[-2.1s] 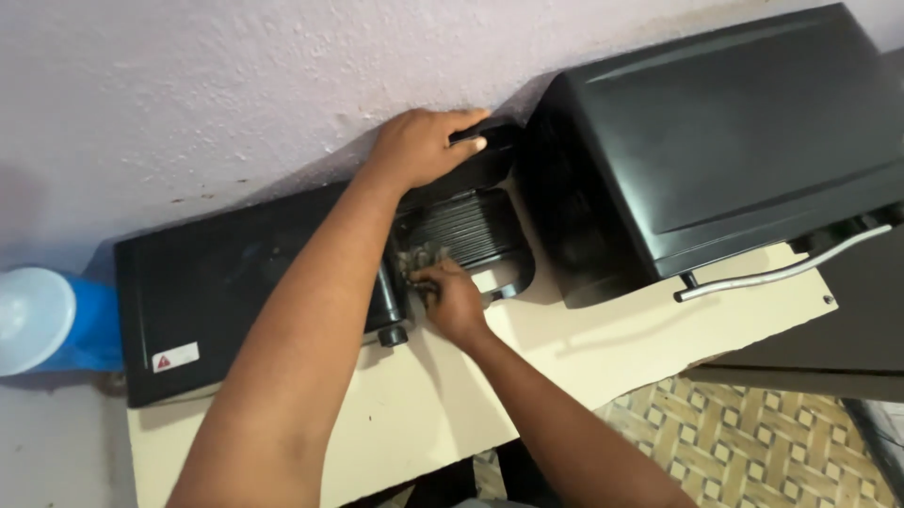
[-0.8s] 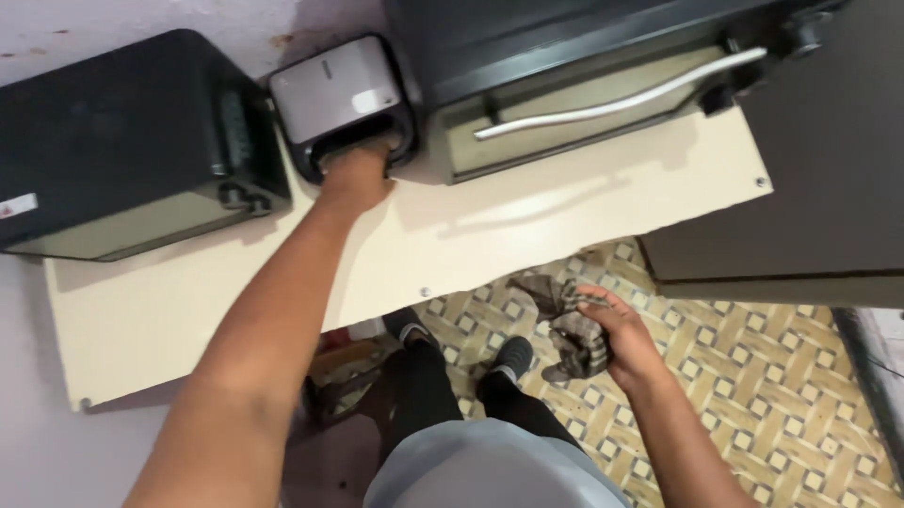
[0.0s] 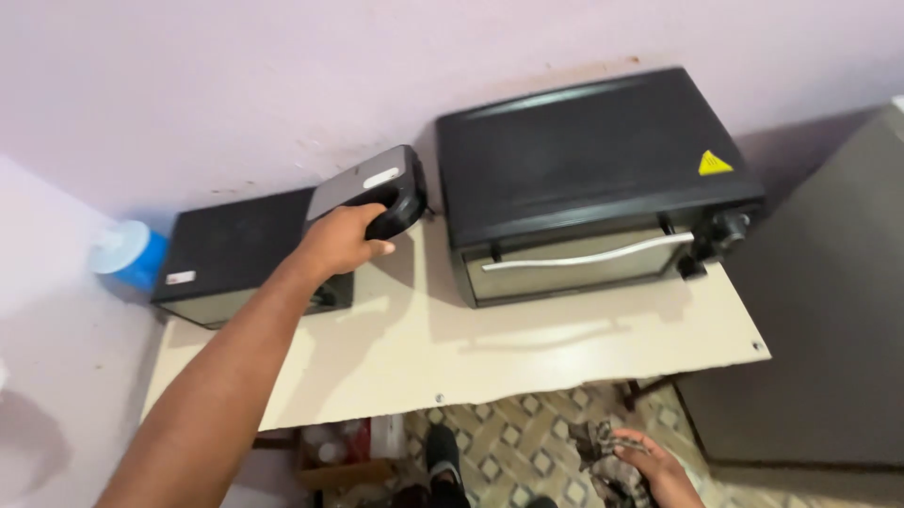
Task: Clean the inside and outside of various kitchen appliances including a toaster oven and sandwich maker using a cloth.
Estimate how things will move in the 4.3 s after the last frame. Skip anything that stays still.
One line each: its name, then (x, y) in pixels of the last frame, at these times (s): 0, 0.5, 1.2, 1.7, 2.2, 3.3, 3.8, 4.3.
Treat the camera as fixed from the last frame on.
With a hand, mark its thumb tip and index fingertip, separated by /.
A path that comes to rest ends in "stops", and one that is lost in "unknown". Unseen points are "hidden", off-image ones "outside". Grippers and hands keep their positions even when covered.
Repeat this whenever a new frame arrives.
checkered cleaning cloth: (610, 466) (615, 490) outside (362, 371) hidden hidden hidden hidden
silver and black sandwich maker: (370, 195) (389, 221) (406, 249) hidden hidden hidden hidden hidden
left hand: (392, 251)/(384, 217) (411, 271)/(403, 233) (436, 313)/(422, 282) outside (486, 506)/(476, 502) (488, 358)/(486, 350) (495, 346)/(491, 341) (495, 346)/(486, 342)
right hand: (622, 445)/(613, 435) (619, 457)/(613, 447) (593, 477)/(582, 464) (390, 387)/(376, 384) (516, 413)/(515, 408) (496, 342)/(497, 335) (496, 349)/(493, 341) (504, 341)/(500, 333)

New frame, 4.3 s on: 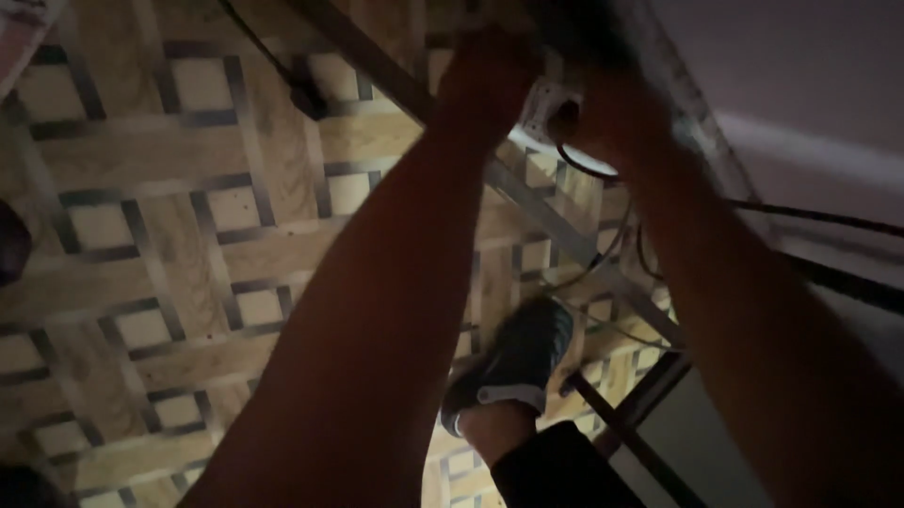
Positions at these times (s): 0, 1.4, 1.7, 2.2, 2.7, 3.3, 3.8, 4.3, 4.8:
left hand: (528, 95)/(515, 59) outside/(225, 454) unknown
right hand: (556, 109)/(563, 78) (377, 429)/(342, 404) unknown

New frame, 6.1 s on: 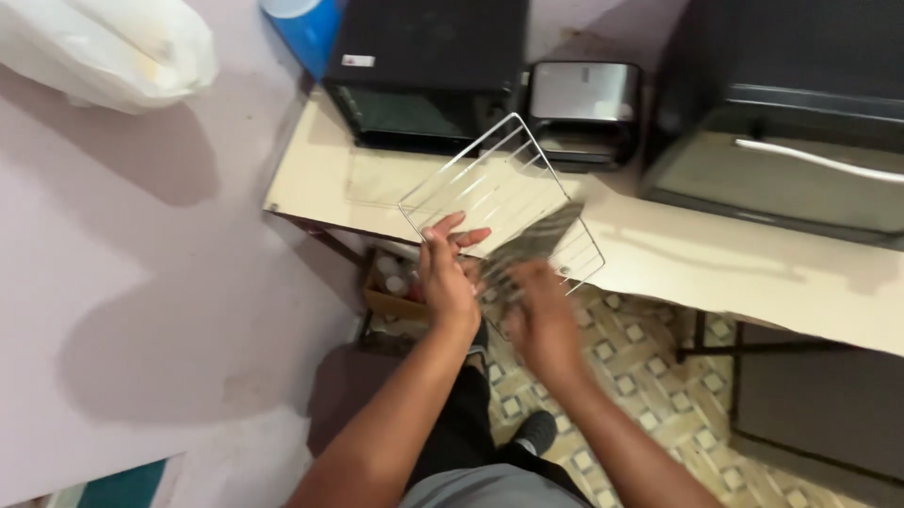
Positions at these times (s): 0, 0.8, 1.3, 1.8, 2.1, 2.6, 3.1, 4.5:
checkered cleaning cloth: (525, 257) (603, 326) (615, 291) (646, 269) (586, 271) (615, 217) (576, 218) (433, 348)
wire oven rack: (501, 223) (539, 229) (565, 239) (572, 254) (574, 229) (572, 286) (544, 306) (493, 342)
left hand: (421, 233)/(456, 222) (470, 229)/(497, 228) (499, 237)/(523, 237) (503, 249)/(529, 248) (497, 235)/(522, 233) (508, 252)/(532, 254) (491, 275)/(514, 283) (565, 319)/(558, 344)
right hand: (512, 311)/(511, 266) (598, 343)/(587, 321) (598, 335)/(594, 304) (645, 271)/(642, 241) (554, 308)/(545, 270) (612, 218)/(614, 186) (568, 242)/(569, 215) (453, 366)/(430, 333)

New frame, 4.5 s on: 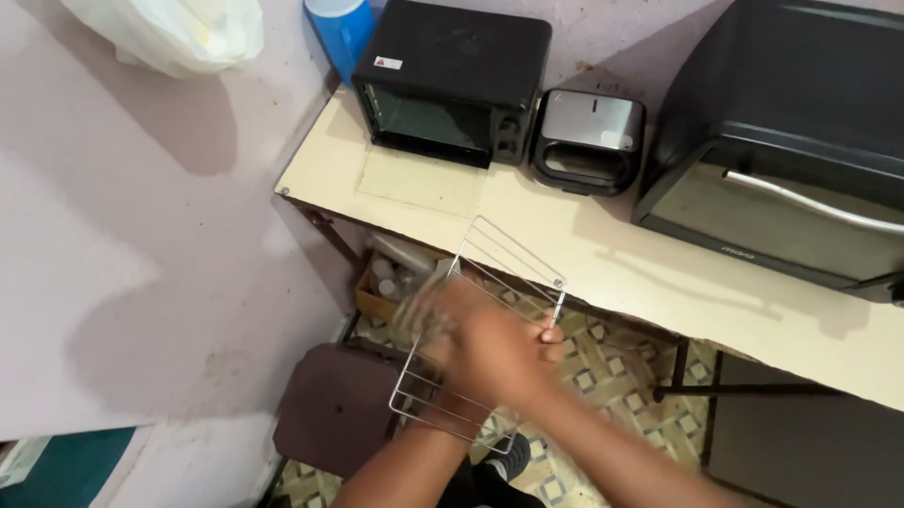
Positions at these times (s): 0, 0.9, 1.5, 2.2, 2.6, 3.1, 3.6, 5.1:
checkered cleaning cloth: (424, 313) (502, 304) (595, 414) (477, 204) (451, 180) (450, 158) (430, 124) (404, 115)
wire oven rack: (477, 333) (451, 340) (419, 303) (328, 204) (327, 167) (313, 159) (303, 163) (334, 158)
left hand: (549, 319)/(539, 342) (497, 295)/(505, 307) (400, 288)/(422, 291) (276, 197)/(297, 192) (292, 136)/(315, 149) (287, 132)/(312, 149) (284, 136)/(313, 145) (295, 127)/(324, 144)
right hand: (440, 336)/(422, 303) (510, 353)/(523, 346) (584, 424)/(574, 389) (494, 181)/(494, 172) (439, 151)/(453, 129) (443, 117)/(451, 102) (426, 103)/(429, 95) (399, 123)/(403, 108)

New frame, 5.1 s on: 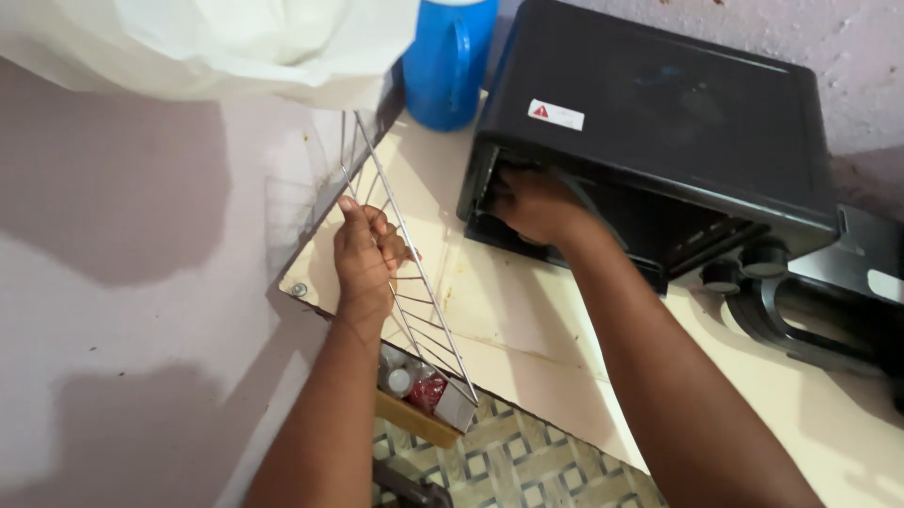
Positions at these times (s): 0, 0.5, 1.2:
checkered cleaning cloth: (506, 190) (552, 263) (509, 266)
right hand: (500, 203)/(502, 177) (508, 206)/(496, 184) (491, 209)/(491, 194)

